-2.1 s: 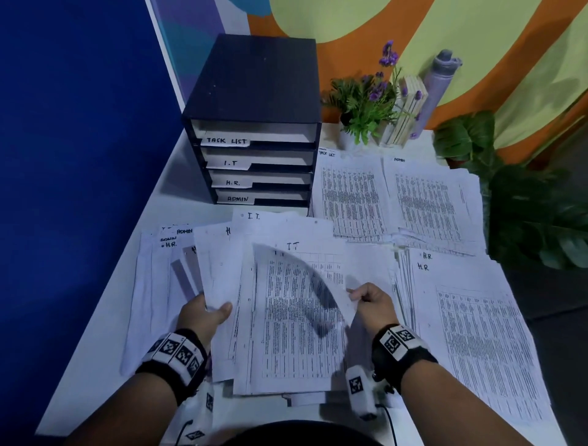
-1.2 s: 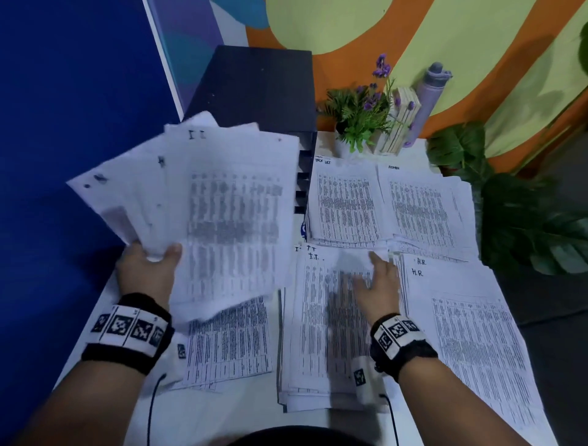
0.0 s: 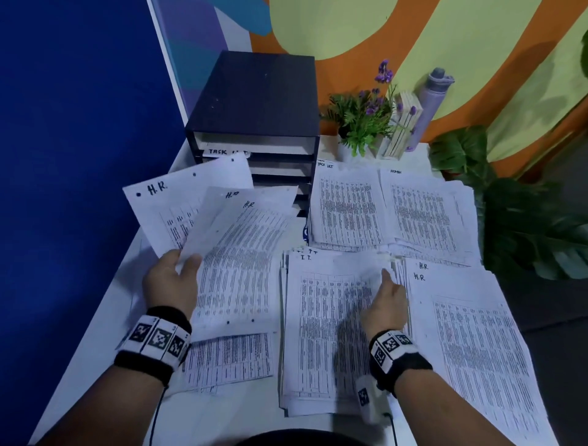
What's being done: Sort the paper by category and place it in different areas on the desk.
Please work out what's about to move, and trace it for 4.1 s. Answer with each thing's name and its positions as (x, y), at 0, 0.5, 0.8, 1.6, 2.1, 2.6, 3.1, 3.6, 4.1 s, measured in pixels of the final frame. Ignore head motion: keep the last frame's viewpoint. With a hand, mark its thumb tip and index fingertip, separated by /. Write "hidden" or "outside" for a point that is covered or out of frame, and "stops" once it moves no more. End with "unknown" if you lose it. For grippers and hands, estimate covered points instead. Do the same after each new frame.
I.T. printed table sheet: (335, 326) (348, 320) stops
bunch of H.R. sheets: (225, 253) (272, 278) (303, 254) (402, 298) (449, 340) (467, 337) stops
bunch of H.R. sheets: (225, 359) (225, 359) (225, 359) (225, 359) (225, 359) (225, 359) (227, 324) (231, 311) (227, 314)
left hand: (194, 252)/(194, 254) (223, 261)/(198, 222) (254, 260)/(239, 232) (354, 300)/(344, 263) (354, 363)/(361, 316) (255, 299)/(234, 277) (212, 345)/(167, 309) (181, 329)/(151, 313) (168, 317)/(156, 316)
right hand: (368, 315)/(381, 274) (319, 258)/(323, 246) (350, 255)/(357, 235) (465, 297)/(466, 272) (474, 333)/(476, 302) (378, 299)/(368, 291) (264, 322)/(265, 314) (287, 299)/(287, 300) (285, 307)/(275, 305)

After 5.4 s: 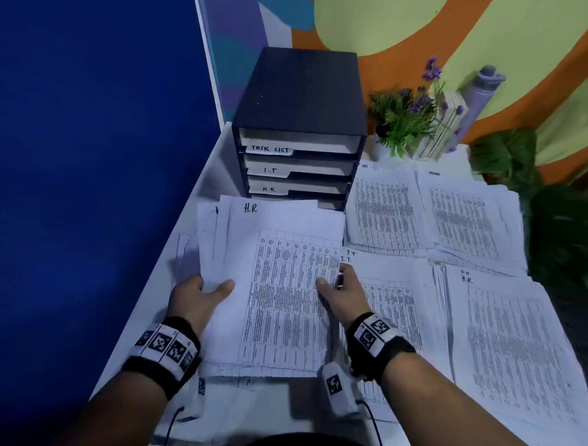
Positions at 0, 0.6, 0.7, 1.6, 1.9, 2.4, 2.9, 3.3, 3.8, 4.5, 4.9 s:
bunch of H.R. sheets: (276, 294) (358, 289) (367, 290) (466, 304) (501, 340) (502, 348) stops
bunch of ADMIN sheets: hidden hidden hidden (371, 275) (391, 279) (398, 280) (392, 282) (436, 245) (476, 224) (473, 230) (473, 230)
bunch of ADMIN sheets: hidden (238, 299) (238, 299) (238, 299) (238, 299) (238, 299) (238, 299) (238, 299) (238, 299) (238, 299) (241, 312)
left hand: (231, 280)/(222, 291) (294, 269)/(290, 275) (305, 269)/(299, 274) (371, 276)/(376, 266) (380, 278)/(378, 252) (369, 267)/(363, 235) (369, 275)/(357, 244) (373, 285)/(362, 254) (365, 314)/(359, 281) (238, 328)/(185, 308) (209, 319)/(195, 314)
right hand: (318, 278)/(329, 272) (413, 292)/(413, 285) (423, 296)/(426, 279) (522, 307)/(526, 289) (552, 337)/(559, 308) (448, 287)/(453, 298) (449, 275)/(455, 263) (494, 282)/(505, 265) (527, 248)/(537, 221) (322, 305)/(315, 307) (289, 310)/(291, 316)

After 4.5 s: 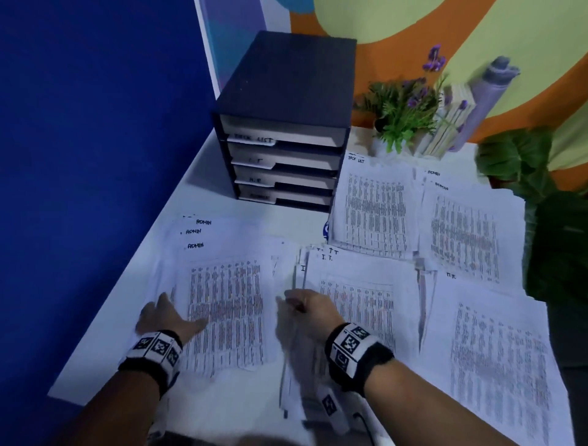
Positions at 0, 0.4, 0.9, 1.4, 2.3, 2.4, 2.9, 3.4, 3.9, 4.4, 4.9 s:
bunch of ADMIN sheets: (223, 303) (215, 303) (220, 295) (215, 305) (216, 303) (216, 303) (214, 297) (217, 268) (227, 261) (340, 235) (478, 226)
left hand: (210, 319)/(160, 294) (180, 308)/(169, 301) (170, 299)/(168, 303) (159, 323)/(151, 308) (148, 320)/(141, 307) (144, 318)/(139, 306) (144, 317)/(143, 306) (148, 267)/(156, 260) (178, 274)/(179, 260) (286, 262)/(289, 248) (328, 291)/(336, 281)
right hand: (291, 303)/(286, 304) (258, 305)/(260, 311) (267, 292)/(274, 292) (262, 299)/(269, 293) (284, 312)/(276, 308) (282, 308)/(277, 306) (277, 305)/(275, 301) (257, 262)/(259, 236) (263, 291)/(273, 265) (400, 291)/(398, 286) (537, 289)/(531, 273)

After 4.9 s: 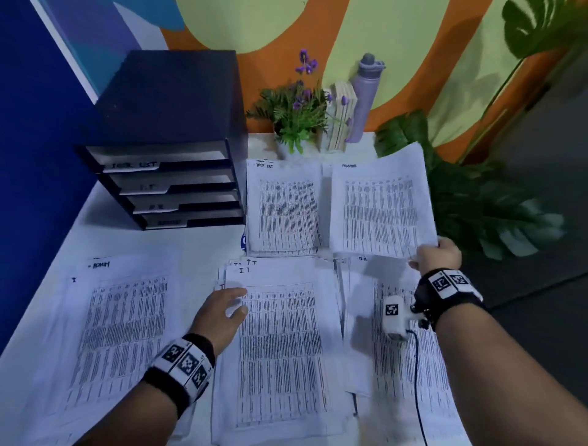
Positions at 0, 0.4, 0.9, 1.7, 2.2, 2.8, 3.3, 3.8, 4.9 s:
ADMIN printed table sheet: (124, 326) (124, 326) (124, 326) (145, 322) (142, 343) (163, 337) (182, 288) (355, 210) (377, 214)
bunch of I.T. table sheets: hidden hidden hidden hidden (41, 357) (45, 360) (62, 307) (231, 295) (293, 305)
left hand: (244, 306)/(249, 294) (183, 302)/(182, 288) (93, 357)/(50, 346) (47, 386)/(35, 364) (81, 367)/(73, 350) (66, 379)/(50, 357) (86, 328)/(72, 310) (189, 310)/(177, 289) (228, 309)/(228, 289)
right hand: (429, 254)/(423, 241) (378, 239)/(377, 224) (196, 318)/(188, 318) (205, 312)/(198, 313) (176, 316)/(186, 314) (209, 318)/(206, 323) (229, 299)/(223, 295) (395, 253)/(383, 245) (338, 283)/(339, 278)

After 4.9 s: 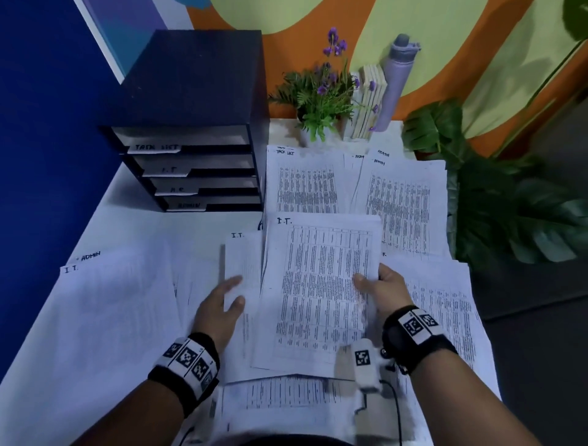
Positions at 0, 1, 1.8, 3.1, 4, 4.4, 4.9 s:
bunch of I.T. table sheets: (308, 296) (291, 340) (239, 341) (239, 341) (239, 341) (239, 341) hidden
bunch of faintly printed I.T. sheets: (119, 322) (119, 322) (119, 322) (178, 325) (202, 315) (225, 316) (298, 325)
ADMIN printed table sheets: hidden hidden hidden (82, 251) (106, 224) (181, 225) (195, 302)
left hand: (242, 295)/(243, 275) (244, 329)/(235, 299) (110, 359)/(52, 345) (69, 353)/(70, 345) (108, 326)/(101, 324) (146, 306)/(153, 320) (146, 313)/(148, 332)
right hand: (354, 277)/(356, 272) (355, 299)/(355, 301) (275, 317)/(271, 315) (218, 321)/(218, 319) (248, 322)/(255, 307) (271, 314)/(272, 311) (346, 318)/(357, 305)

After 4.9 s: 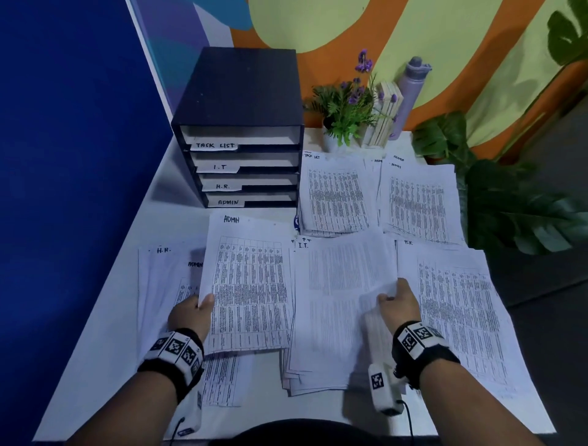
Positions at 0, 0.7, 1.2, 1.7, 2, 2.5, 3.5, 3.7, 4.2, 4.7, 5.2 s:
bunch of faintly printed I.T. sheets: (342, 303) (346, 285) (346, 285) (346, 285) (346, 285) (346, 285) (346, 285) (346, 285) (346, 285) hidden hidden
ADMIN printed table sheets: (250, 283) (263, 298) (249, 321) (235, 322) (245, 324) (238, 316) (432, 188) (426, 193) (423, 203) stops
bunch of H.R. sheets: (164, 285) (164, 285) (164, 285) (165, 282) (169, 286) (172, 270) (346, 247) (349, 275) (336, 299) (335, 319) (332, 317)
left hand: (209, 292)/(210, 310) (198, 297)/(194, 299) (173, 321)/(160, 320) (175, 304)/(168, 301) (163, 301)/(159, 313) (173, 300)/(168, 292) (313, 231)/(314, 227) (316, 252)/(314, 248) (300, 279)/(300, 278) (289, 290)/(285, 291) (283, 303)/(280, 293)
right hand: (387, 295)/(394, 284) (299, 285)/(308, 289) (293, 303)/(292, 306) (275, 302)/(277, 302) (283, 301)/(288, 301) (285, 293)/(288, 293) (462, 203)/(453, 190) (458, 195)/(453, 180) (392, 238)/(391, 232) (404, 280)/(413, 263) (397, 275)/(402, 266)

